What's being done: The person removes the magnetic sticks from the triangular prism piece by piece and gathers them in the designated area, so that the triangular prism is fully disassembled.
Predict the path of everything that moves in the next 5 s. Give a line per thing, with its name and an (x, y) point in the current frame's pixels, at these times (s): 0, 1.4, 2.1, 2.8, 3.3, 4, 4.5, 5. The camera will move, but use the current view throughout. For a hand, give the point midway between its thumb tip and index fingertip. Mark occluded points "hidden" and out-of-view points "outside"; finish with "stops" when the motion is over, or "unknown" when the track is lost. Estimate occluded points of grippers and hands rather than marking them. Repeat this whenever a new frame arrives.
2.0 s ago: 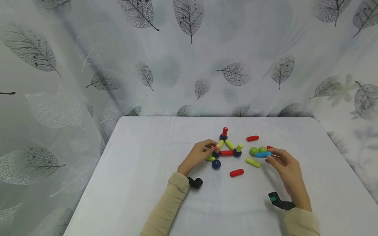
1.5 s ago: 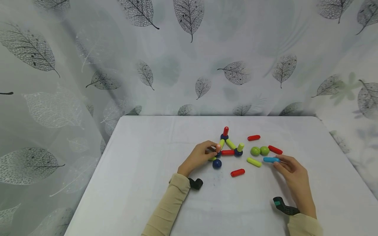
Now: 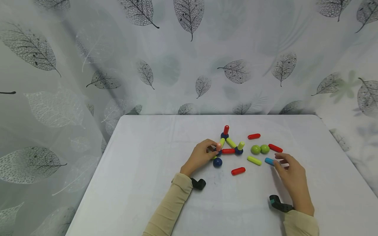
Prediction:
peach magnetic stick: (219, 147) (219, 147) (219, 147) (221, 148) (240, 156) (256, 170) (257, 172) (256, 174)
yellow-green magnetic stick: (241, 146) (241, 146) (241, 146) (241, 146) (241, 146) (235, 147) stops
dark blue magnetic ball: (239, 151) hidden hidden hidden (238, 150) (233, 153) stops
right hand: (276, 159) (222, 147) (218, 148) (221, 149) (243, 155) (259, 171) (261, 174) (261, 175)

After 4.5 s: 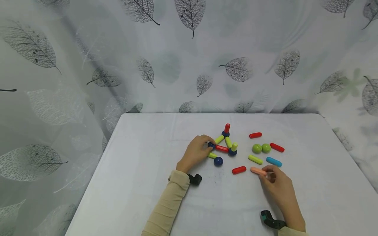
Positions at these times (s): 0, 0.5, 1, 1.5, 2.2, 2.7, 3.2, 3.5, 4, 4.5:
left hand: (216, 146) (227, 147) (233, 148) (235, 149) (234, 149) (234, 149) (235, 149) (233, 150) (229, 150) (229, 149)
right hand: (263, 174) (262, 175) (251, 158) (239, 145) (235, 146) (236, 148) (238, 147) (243, 145) (242, 144) (238, 144)

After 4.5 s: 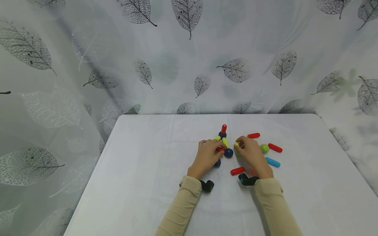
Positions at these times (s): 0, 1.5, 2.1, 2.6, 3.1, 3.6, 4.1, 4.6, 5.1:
red magnetic stick: (224, 128) (224, 128) (225, 128) (228, 130) (250, 138) (278, 147) (283, 156) stops
red magnetic stick: (220, 149) (220, 149) (220, 149) (220, 149) (219, 150) (216, 149) (210, 146) stops
dark blue magnetic ball: (229, 153) (229, 153) (229, 153) (229, 153) (228, 153) (226, 151) (220, 146) (218, 141) (219, 140)
joined yellow-green sticks and blue balls: (220, 138) (220, 139) (222, 138) (223, 138) (219, 138) (214, 137) (206, 136) (201, 137) (201, 138)
left hand: (227, 150) (225, 132) (225, 132) (226, 133) (222, 136) (216, 136) (207, 134) (202, 133) (202, 135)
right hand: (237, 145) (228, 127) (224, 129) (228, 131) (250, 137) (279, 146) (286, 156) (287, 159) (288, 158)

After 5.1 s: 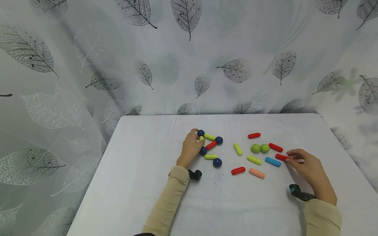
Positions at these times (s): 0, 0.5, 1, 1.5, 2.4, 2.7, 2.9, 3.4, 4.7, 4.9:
dark blue magnetic ball: (219, 140) (219, 141) (219, 141) (219, 141) (220, 141) (220, 142) (219, 143) (220, 143) (232, 134) (232, 134)
joined yellow-green sticks and blue balls: (202, 138) (203, 140) (205, 136) (207, 136) (212, 138) (213, 139) (212, 140) (212, 139) (205, 137) (205, 136)
left hand: (203, 135) (208, 141) (214, 145) (214, 144) (216, 137) (215, 137) (214, 138) (213, 137) (208, 135) (207, 134)
right hand: (289, 157) (278, 148) (243, 146) (226, 140) (220, 140) (219, 141) (219, 142) (219, 143) (232, 134) (232, 133)

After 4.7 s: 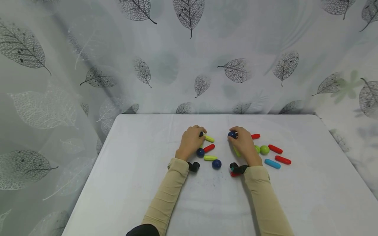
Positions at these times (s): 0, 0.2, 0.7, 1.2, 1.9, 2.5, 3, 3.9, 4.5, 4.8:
red magnetic stick: (209, 148) (209, 148) (209, 148) (209, 148) (209, 149) (211, 150) (213, 151) (231, 144) (242, 141) (242, 142)
joined yellow-green sticks and blue balls: (204, 137) (204, 137) (202, 140) (201, 140) (201, 139) (200, 139) (198, 139) (195, 139) (196, 142) (197, 142)
left hand: (207, 135) (206, 135) (204, 134) (202, 145) (207, 150) (207, 150) (207, 149) (205, 146) (199, 143) (199, 143)
right hand: (231, 134) (232, 134) (230, 133) (214, 146) (209, 150) (209, 151) (210, 153) (229, 145) (242, 141) (242, 143)

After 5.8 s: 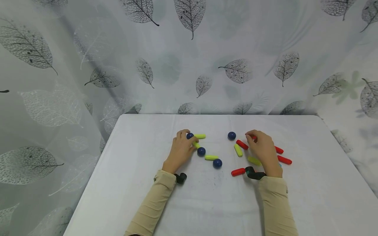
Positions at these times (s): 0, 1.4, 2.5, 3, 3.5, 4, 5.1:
red magnetic stick: (242, 145) (243, 143) (230, 149) (221, 155) (220, 155) (214, 173) (211, 178)
green magnetic ball: hidden hidden (242, 150) (233, 153) (237, 151) (251, 144) (248, 147)
left hand: (198, 145) (202, 144) (219, 149) (222, 158) (221, 158) (213, 175) (210, 176)
right hand: (248, 136) (247, 143) (234, 151) (227, 156) (231, 153) (245, 146) (245, 148)

